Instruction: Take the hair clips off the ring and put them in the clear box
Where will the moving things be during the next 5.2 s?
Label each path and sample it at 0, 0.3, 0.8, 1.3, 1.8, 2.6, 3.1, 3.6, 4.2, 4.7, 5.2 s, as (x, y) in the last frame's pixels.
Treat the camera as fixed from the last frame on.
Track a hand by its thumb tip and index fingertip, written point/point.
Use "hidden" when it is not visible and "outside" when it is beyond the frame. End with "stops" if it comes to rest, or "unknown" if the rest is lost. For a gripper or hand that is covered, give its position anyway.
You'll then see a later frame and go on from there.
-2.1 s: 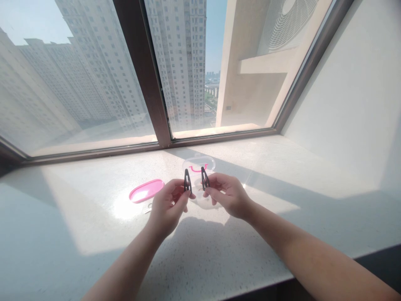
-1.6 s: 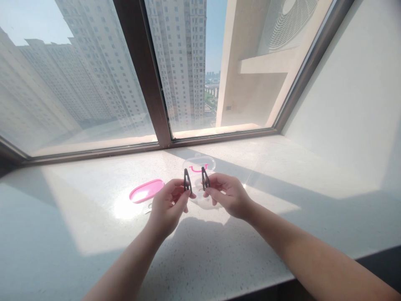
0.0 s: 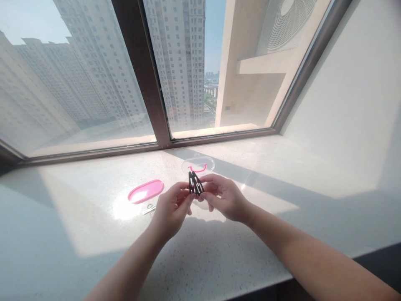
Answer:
black snap hair clip: (192, 183) (193, 183) (200, 184) (198, 183) (195, 186) (195, 194) (194, 192) (195, 187) (198, 188) (201, 183) (205, 182)
black snap hair clip: (198, 183) (198, 183) (197, 183) (195, 185) (196, 186) (195, 194) (194, 193) (195, 188) (199, 188) (201, 183) (205, 182)
left hand: (194, 195)/(195, 192) (195, 195)/(198, 192) (195, 196)/(202, 193) (197, 196)/(201, 196) (197, 197)/(202, 195) (186, 188)/(188, 184) (184, 189)/(187, 185) (183, 187)/(186, 183) (186, 189)/(188, 184) (186, 187)/(185, 176) (178, 185)/(180, 179)
right hand: (202, 197)/(196, 184) (202, 198)/(195, 179) (201, 194)/(197, 188) (198, 198)/(195, 191) (200, 196)/(196, 195) (200, 203)/(203, 204) (202, 198)/(200, 197) (203, 198)/(198, 185) (205, 195)/(199, 185) (208, 189)/(204, 183) (212, 185)/(208, 182)

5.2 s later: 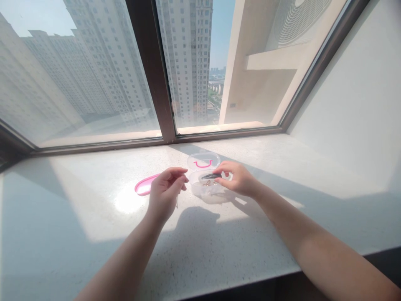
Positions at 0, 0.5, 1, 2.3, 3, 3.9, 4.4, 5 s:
beige hair clip: (177, 201) (177, 201) (177, 201) hidden hidden (192, 185) (198, 180) (188, 172)
beige hair clip: hidden hidden hidden hidden (166, 191) (215, 181) (212, 178) (210, 173)
left hand: (185, 178)/(187, 173) (178, 175)/(180, 175) (174, 189)/(166, 197) (165, 194)/(168, 187) (171, 180)/(167, 186) (199, 188)/(200, 184) (191, 182)/(194, 178) (190, 176)/(190, 169)
right hand: (217, 180)/(213, 177) (218, 175)/(217, 175) (218, 180)/(217, 182) (218, 179)/(217, 182) (218, 180)/(216, 183) (215, 182)/(216, 188) (211, 178)/(210, 177) (209, 185)/(205, 178)

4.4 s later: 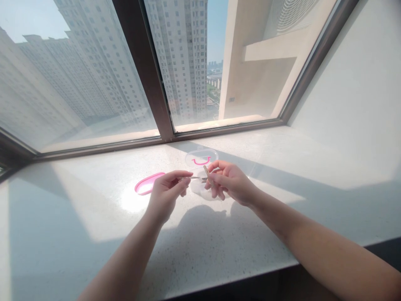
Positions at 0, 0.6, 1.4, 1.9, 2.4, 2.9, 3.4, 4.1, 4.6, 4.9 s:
beige hair clip: (196, 177) (186, 170) (186, 176) (188, 174) (190, 173) stops
left hand: (189, 180)/(191, 176) (187, 174)/(188, 167) (195, 183)/(196, 180) (195, 182)/(197, 179) (196, 181)/(198, 178) (197, 182)/(199, 177) (198, 182)/(201, 179) (198, 183)/(198, 181) stops
right hand: (208, 175)/(208, 174) (207, 183)/(203, 176) (205, 185)/(200, 182) (207, 181)/(202, 182) (206, 184)/(207, 183) (207, 182)/(206, 180) (206, 184)/(207, 183) stops

